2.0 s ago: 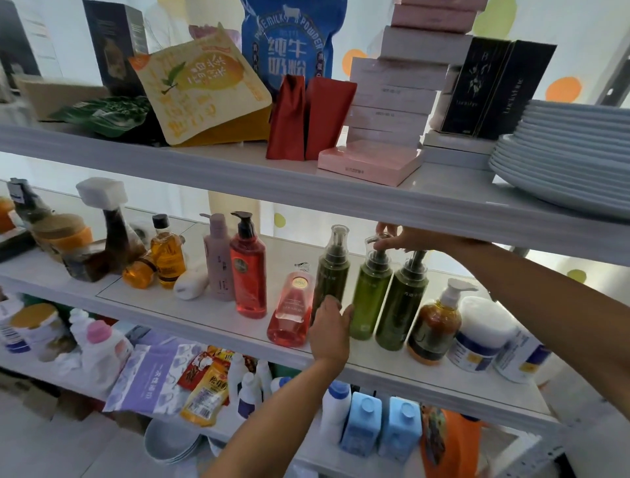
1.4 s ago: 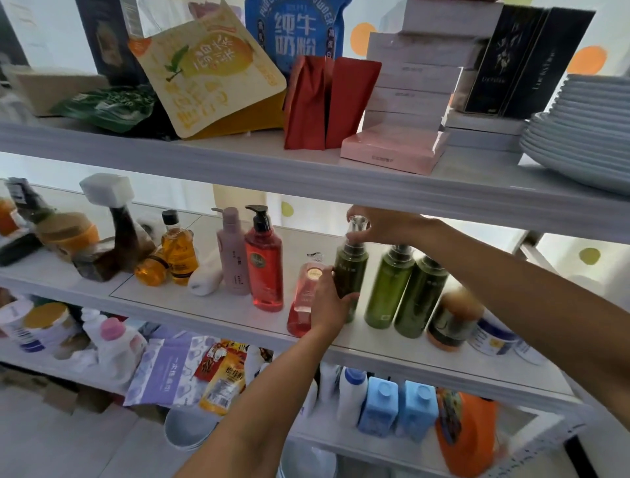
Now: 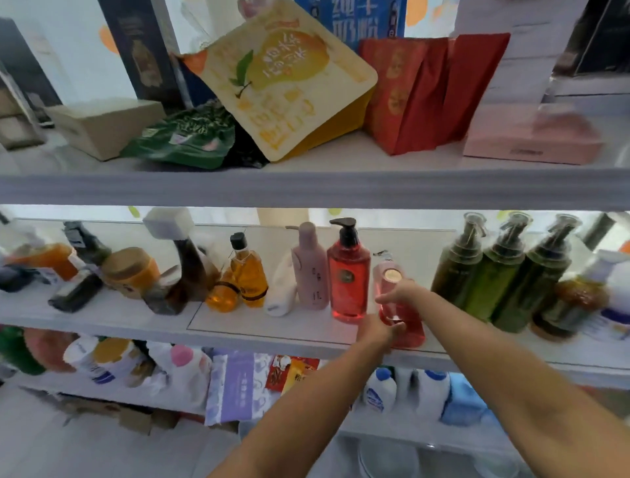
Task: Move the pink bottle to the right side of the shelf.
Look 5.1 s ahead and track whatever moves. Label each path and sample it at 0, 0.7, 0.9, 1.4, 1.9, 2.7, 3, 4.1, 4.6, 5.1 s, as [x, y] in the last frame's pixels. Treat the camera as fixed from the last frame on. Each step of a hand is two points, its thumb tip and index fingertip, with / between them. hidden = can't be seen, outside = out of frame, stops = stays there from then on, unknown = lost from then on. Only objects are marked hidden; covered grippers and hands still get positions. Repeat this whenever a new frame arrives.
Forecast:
red pump bottle: [397, 306] [397, 303] [398, 301] [404, 279] [407, 278] [413, 278] [405, 283] stops
red pump bottle: [348, 279] [348, 279] [348, 279] [348, 279] [348, 279] [348, 279] [348, 278] [366, 281] stops
pink pump bottle: [310, 271] [310, 271] [310, 271] [310, 271] [310, 271] [310, 271] [310, 271] [312, 269] [332, 273] [329, 281]
left hand: [402, 322]/[393, 326] [403, 322]/[394, 325] [405, 321]/[395, 324] [393, 316]/[388, 308] [392, 306]/[384, 292] [391, 306]/[389, 297] [365, 315]/[349, 310] [320, 285]/[277, 270] [337, 285]/[317, 271] [291, 282]/[275, 282]
right hand: [373, 302]/[408, 281] [369, 279]/[402, 256] [371, 275]/[399, 253] [382, 251]/[405, 222] [390, 239]/[409, 231] [399, 243]/[402, 229] [353, 252]/[351, 205] [296, 251]/[299, 212] [320, 253]/[319, 243] [268, 244]/[273, 225]

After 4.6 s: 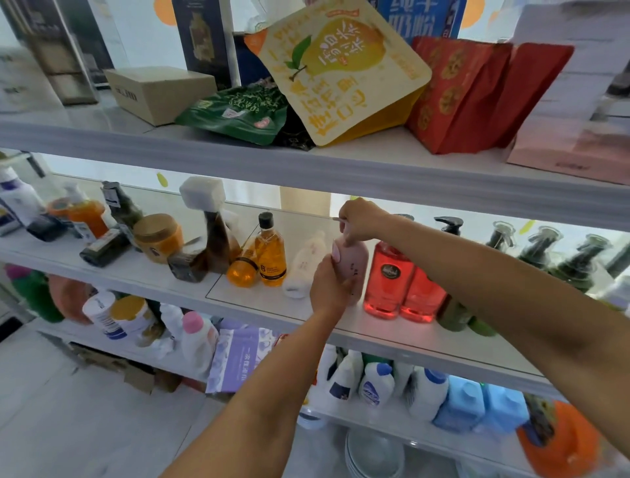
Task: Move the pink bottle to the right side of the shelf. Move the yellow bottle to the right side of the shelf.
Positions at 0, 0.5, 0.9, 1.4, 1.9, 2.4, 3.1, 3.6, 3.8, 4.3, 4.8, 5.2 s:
pale pinkish-white pump bottle: [304, 268] [304, 268] [300, 264] [302, 269] [303, 267] [313, 255] [311, 263] [315, 262] [313, 267] stops
yellow bottle with black cap: [270, 253] [270, 253] [270, 253] [270, 253] [270, 253] [270, 253] [270, 253] [270, 253] [271, 253] [285, 259] stops
yellow bottle with B label: [244, 267] [244, 267] [244, 267] [244, 267] [244, 267] [244, 267] [244, 267] [244, 267] [244, 267] [244, 267] [245, 253] [251, 258]
left hand: [355, 276]/[337, 260] [311, 266]/[295, 265] [301, 271]/[286, 283] [299, 276]/[287, 286] [305, 284]/[292, 284] [311, 283]/[299, 275] [301, 285]/[290, 279] [275, 263]/[253, 242] [276, 265]/[254, 240] [286, 266]/[271, 246] [251, 261]/[227, 269] [247, 264]/[236, 273]
right hand: [344, 242]/[344, 233] [295, 226]/[301, 210] [308, 229]/[309, 221] [295, 245]/[311, 236] [291, 241]/[303, 236] [292, 229]/[310, 214] [285, 243]/[301, 221] [303, 246]/[312, 224] [272, 236]/[277, 205] [277, 237]/[277, 227] [253, 231]/[252, 223] [252, 226]/[261, 226]

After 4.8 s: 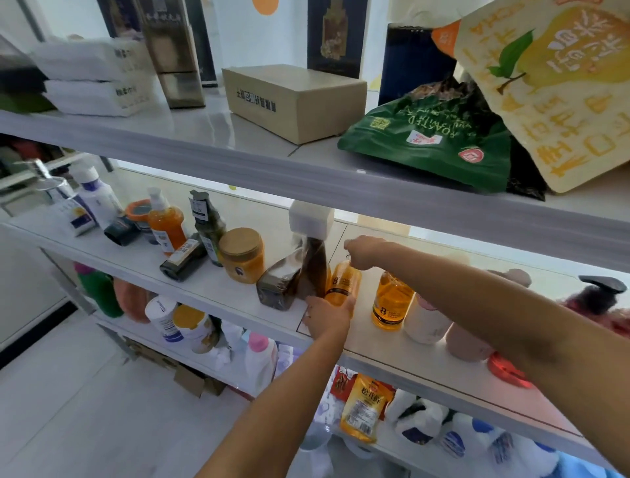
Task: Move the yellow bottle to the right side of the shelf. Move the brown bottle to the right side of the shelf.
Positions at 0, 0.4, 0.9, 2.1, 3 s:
left hand: [352, 295]/[318, 298] [346, 298]/[327, 304] [350, 301]/[339, 299] [307, 275]/[302, 247] [320, 272]/[318, 256]
right hand: [356, 259]/[350, 248] [350, 252]/[355, 250] [358, 238]/[359, 245] [310, 247]/[322, 223] [323, 246]/[336, 218]

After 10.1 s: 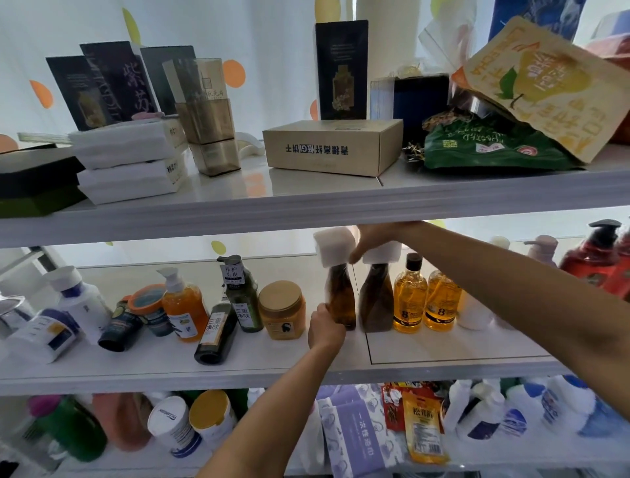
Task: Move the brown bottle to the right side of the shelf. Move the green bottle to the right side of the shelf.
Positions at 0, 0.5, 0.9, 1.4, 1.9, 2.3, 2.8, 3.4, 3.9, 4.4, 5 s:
brown spray bottle with white foam cap: [377, 295] [376, 293] [375, 292] [373, 276] stops
brown spray bottle with white foam cap: [340, 293] [339, 293] [341, 295] [341, 297] [328, 288] stops
dark green pump bottle with white label: [216, 333] [216, 333] [216, 333] [216, 333] [216, 333] [217, 323] [222, 317] [210, 319] [201, 310] [208, 299] [203, 291]
left hand: [337, 324]/[329, 309] [347, 295]/[327, 274] [348, 291]/[335, 278] [335, 286]/[312, 263] [269, 318]/[260, 308] [227, 337]/[191, 332] [231, 336]/[208, 331] [217, 340]/[196, 328] [195, 328]/[191, 315] [217, 322]/[210, 323] [212, 304]/[213, 309]
right hand: [346, 260]/[350, 229] [366, 258]/[363, 230] [364, 259]/[361, 231] [313, 262]/[317, 221] [249, 296]/[250, 238] [240, 304]/[253, 260] [197, 274]/[223, 245] [204, 259]/[223, 248] [200, 277]/[217, 256] [200, 275]/[206, 256] [205, 284]/[208, 258]

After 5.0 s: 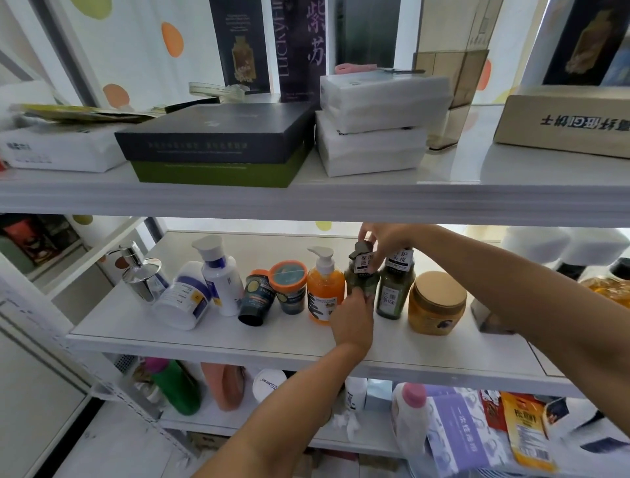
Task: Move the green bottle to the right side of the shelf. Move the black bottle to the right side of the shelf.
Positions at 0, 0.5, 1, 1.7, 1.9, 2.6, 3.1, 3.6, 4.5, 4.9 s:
dark green pump bottle with white label: [361, 277] [363, 282] [363, 282] [364, 288] [371, 286] [368, 278] stops
orange pump bottle: [325, 292] [325, 292] [325, 292] [325, 292] [325, 292] [327, 291] [338, 287] [336, 298] stops
left hand: [369, 291]/[363, 296] [392, 291]/[382, 288] [400, 305]/[394, 301] [354, 306]/[354, 316] [361, 305]/[357, 312] [333, 311]/[309, 305] [343, 308]/[323, 302] [261, 322]/[248, 330] [259, 310]/[252, 318] [253, 313]/[249, 316]
right hand: [368, 270]/[360, 240] [387, 268]/[393, 250] [401, 275]/[402, 261] [357, 267]/[350, 247] [365, 264]/[363, 249] [316, 276]/[310, 244] [326, 267]/[323, 245] [255, 287]/[252, 256] [260, 282]/[259, 268] [255, 297]/[258, 273]

